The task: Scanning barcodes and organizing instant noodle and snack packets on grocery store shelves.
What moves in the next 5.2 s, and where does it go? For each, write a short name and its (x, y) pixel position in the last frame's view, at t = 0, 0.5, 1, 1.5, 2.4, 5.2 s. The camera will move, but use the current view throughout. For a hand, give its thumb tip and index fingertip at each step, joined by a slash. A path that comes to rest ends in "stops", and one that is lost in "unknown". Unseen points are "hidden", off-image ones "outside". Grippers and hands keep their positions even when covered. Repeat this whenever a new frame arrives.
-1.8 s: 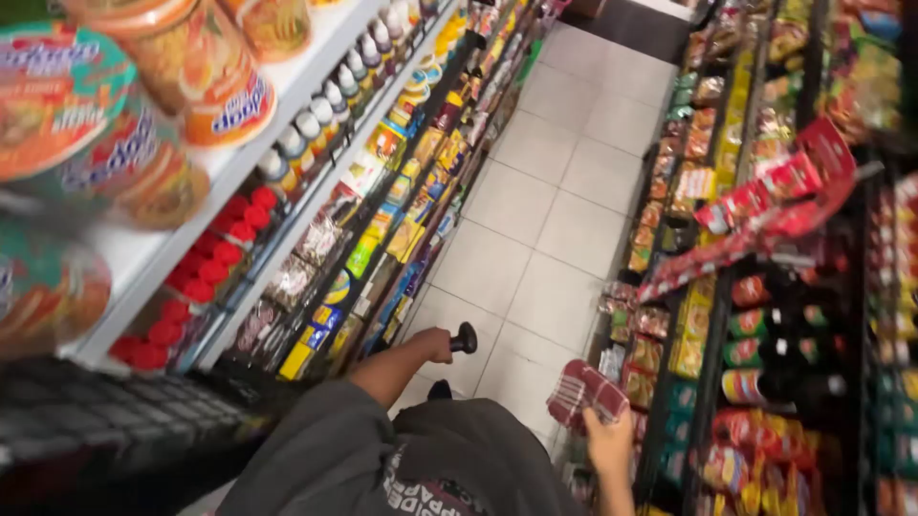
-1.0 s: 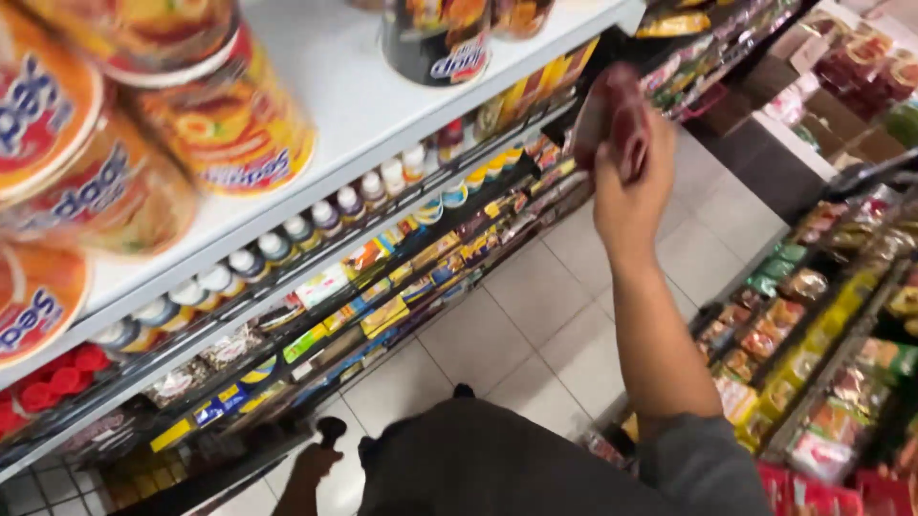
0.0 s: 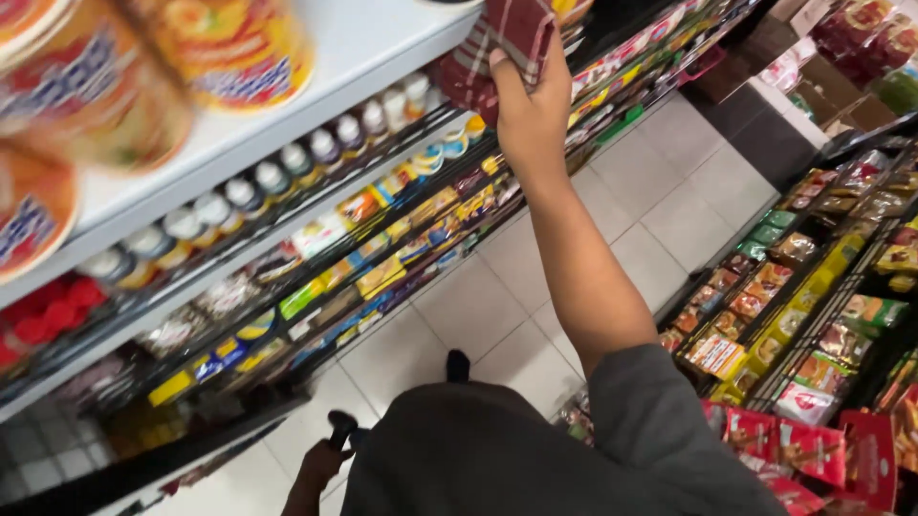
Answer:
maroon plaid cloth: (499, 50) (307, 176) (37, 316) outside outside (312, 440)
black handheld barcode scanner: (341, 427) (285, 489) (260, 499) (218, 448) outside (254, 332)
left hand: (358, 448)/(338, 452) (304, 510)/outside outside (237, 483)/(218, 449) outside unknown
right hand: (498, 53)/(514, 11) (302, 177)/(311, 146) (72, 331)/(19, 307) (23, 415)/outside outside (332, 424)/(292, 430)

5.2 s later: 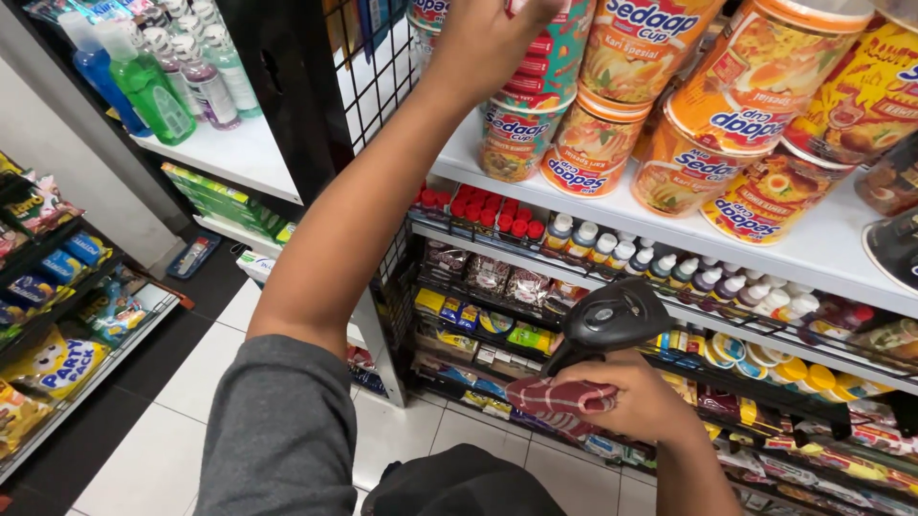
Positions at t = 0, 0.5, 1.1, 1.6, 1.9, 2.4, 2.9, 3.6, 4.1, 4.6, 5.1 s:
maroon plaid cloth: (559, 401) (560, 406) (545, 403) (551, 406) (555, 405) (558, 404) (504, 363) (421, 232) (568, 284) (648, 315) (815, 367)
black handheld barcode scanner: (610, 320) (614, 327) (596, 324) (603, 326) (606, 327) (613, 328) (455, 294) (356, 320) (400, 315) (454, 327) (543, 338)
right hand: (577, 408)/(561, 383) (579, 410)/(561, 387) (568, 408)/(547, 379) (575, 412)/(553, 381) (575, 411)/(555, 384) (577, 410)/(560, 384) (526, 374)/(496, 344) (426, 259)/(416, 234) (552, 295)/(563, 276) (631, 324)/(643, 307) (788, 366)/(814, 360)

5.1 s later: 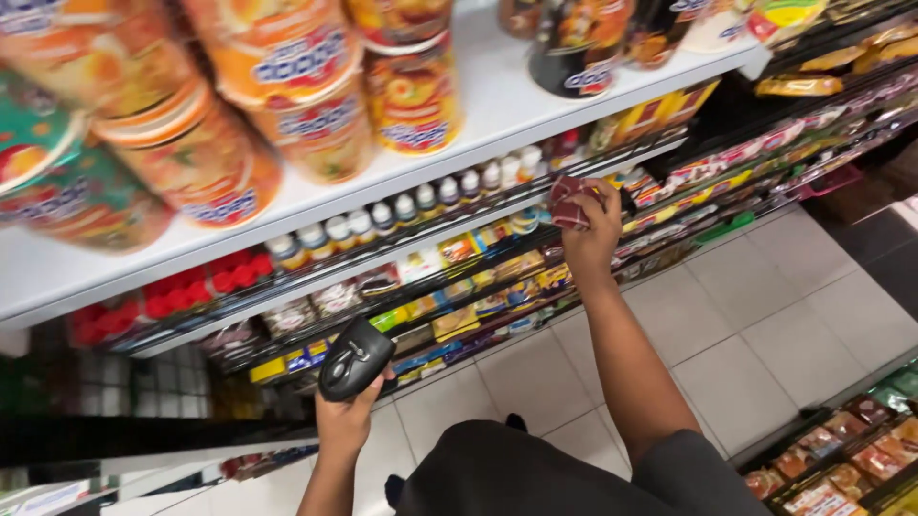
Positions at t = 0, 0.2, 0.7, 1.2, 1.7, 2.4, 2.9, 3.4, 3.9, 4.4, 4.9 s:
maroon plaid cloth: (572, 202) (623, 180) (668, 158) (631, 171) (631, 218) (589, 232) (409, 311) (260, 368) (246, 386) (538, 461) (632, 467)
black handheld barcode scanner: (354, 360) (390, 342) (435, 325) (439, 323) (423, 337) (300, 383) (306, 417) (282, 468) (277, 463) (323, 430) (506, 368)
left hand: (383, 374)/(381, 356) (418, 357)/(413, 339) (458, 340)/(454, 328) (464, 337)/(457, 324) (446, 353)/(441, 338) (325, 393)/(324, 383) (315, 436)/(304, 417) (289, 493)/(282, 472) (284, 487)/(279, 462) (340, 443)/(332, 425) (518, 387)/(506, 363)
right hand: (557, 213)/(567, 199) (613, 186)/(622, 175) (660, 177)/(671, 151) (619, 193)/(630, 160) (632, 220)/(649, 203) (592, 220)/(595, 208) (412, 311)/(414, 290) (266, 376)/(253, 352) (260, 396)/(238, 377) (520, 439)/(533, 449) (615, 448)/(628, 452)

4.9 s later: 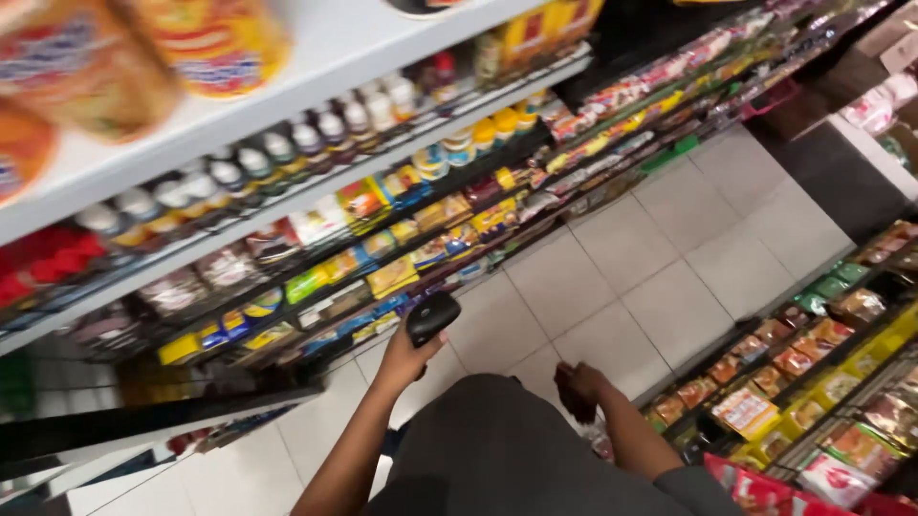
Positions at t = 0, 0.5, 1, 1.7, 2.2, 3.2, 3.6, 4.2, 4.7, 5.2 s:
maroon plaid cloth: (575, 393) (625, 372) (690, 270) (735, 165) (764, 140) (784, 146) (752, 147) outside outside (652, 1)
black handheld barcode scanner: (430, 317) (598, 256) (720, 57) outside outside (686, 4) (686, 4) outside outside outside
left hand: (442, 335)/(430, 312) (585, 286)/(593, 264) (701, 108)/(710, 53) (696, 11)/outside (709, 24)/outside (812, 106)/(761, 87) (749, 116)/(733, 119) outside outside outside
right hand: (559, 377)/(572, 379) (622, 351)/(625, 357) (700, 269)/(702, 262) (743, 161)/(736, 155) (771, 135)/(761, 129) (799, 139)/(785, 129) (750, 158)/(740, 147) outside outside (642, 5)/(635, 15)

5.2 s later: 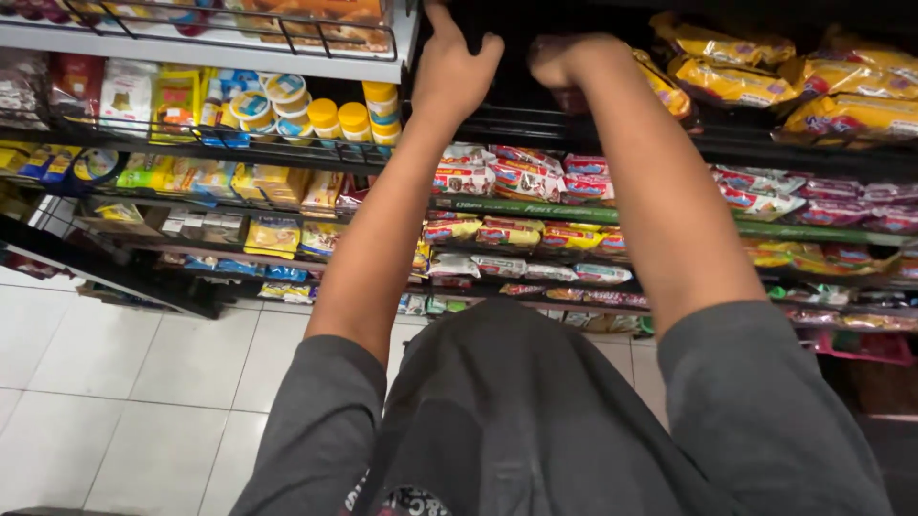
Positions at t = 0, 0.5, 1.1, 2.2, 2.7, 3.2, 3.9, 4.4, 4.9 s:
maroon plaid cloth: (556, 72) (558, 88) (560, 107) hidden (518, 139) (561, 228) (628, 363) (614, 365) (560, 138)
black handheld barcode scanner: (472, 26) (461, 28) (456, 24) (456, 11) (466, 92) (472, 82) (481, 68) (485, 77) (485, 77)
left hand: (490, 35)/outside (482, 34)/outside (478, 26)/outside (479, 25)/outside (490, 81)/(468, 86) unknown
right hand: (533, 65)/(538, 81) (507, 19)/outside (560, 107)/(544, 90) (487, 78)/(490, 69) (527, 115)/(527, 120) unknown

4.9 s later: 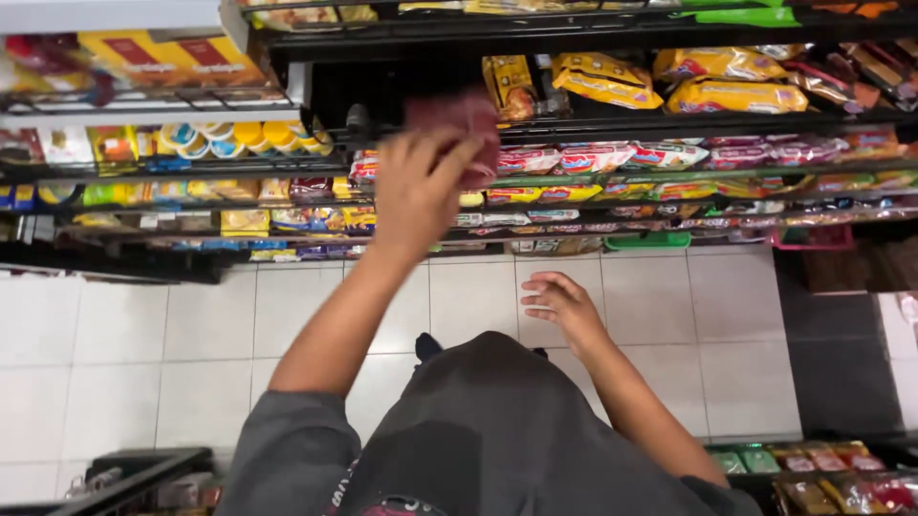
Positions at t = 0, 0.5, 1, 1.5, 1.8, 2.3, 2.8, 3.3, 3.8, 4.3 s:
maroon plaid cloth: (456, 132) (390, 96) (401, 111) (401, 111) (401, 111) hidden hidden hidden hidden hidden
left hand: (463, 177)/(474, 141) (519, 136)/(484, 103) (711, 323)/(715, 318) (496, 321)/(483, 322) (562, 312)/(541, 312) (891, 220)/(889, 213) outside outside outside outside
right hand: (545, 288)/(536, 279) (582, 316)/(569, 311) (668, 331)/(653, 327) (789, 357)/(775, 350) (876, 303)/(859, 299) outside outside outside outside outside

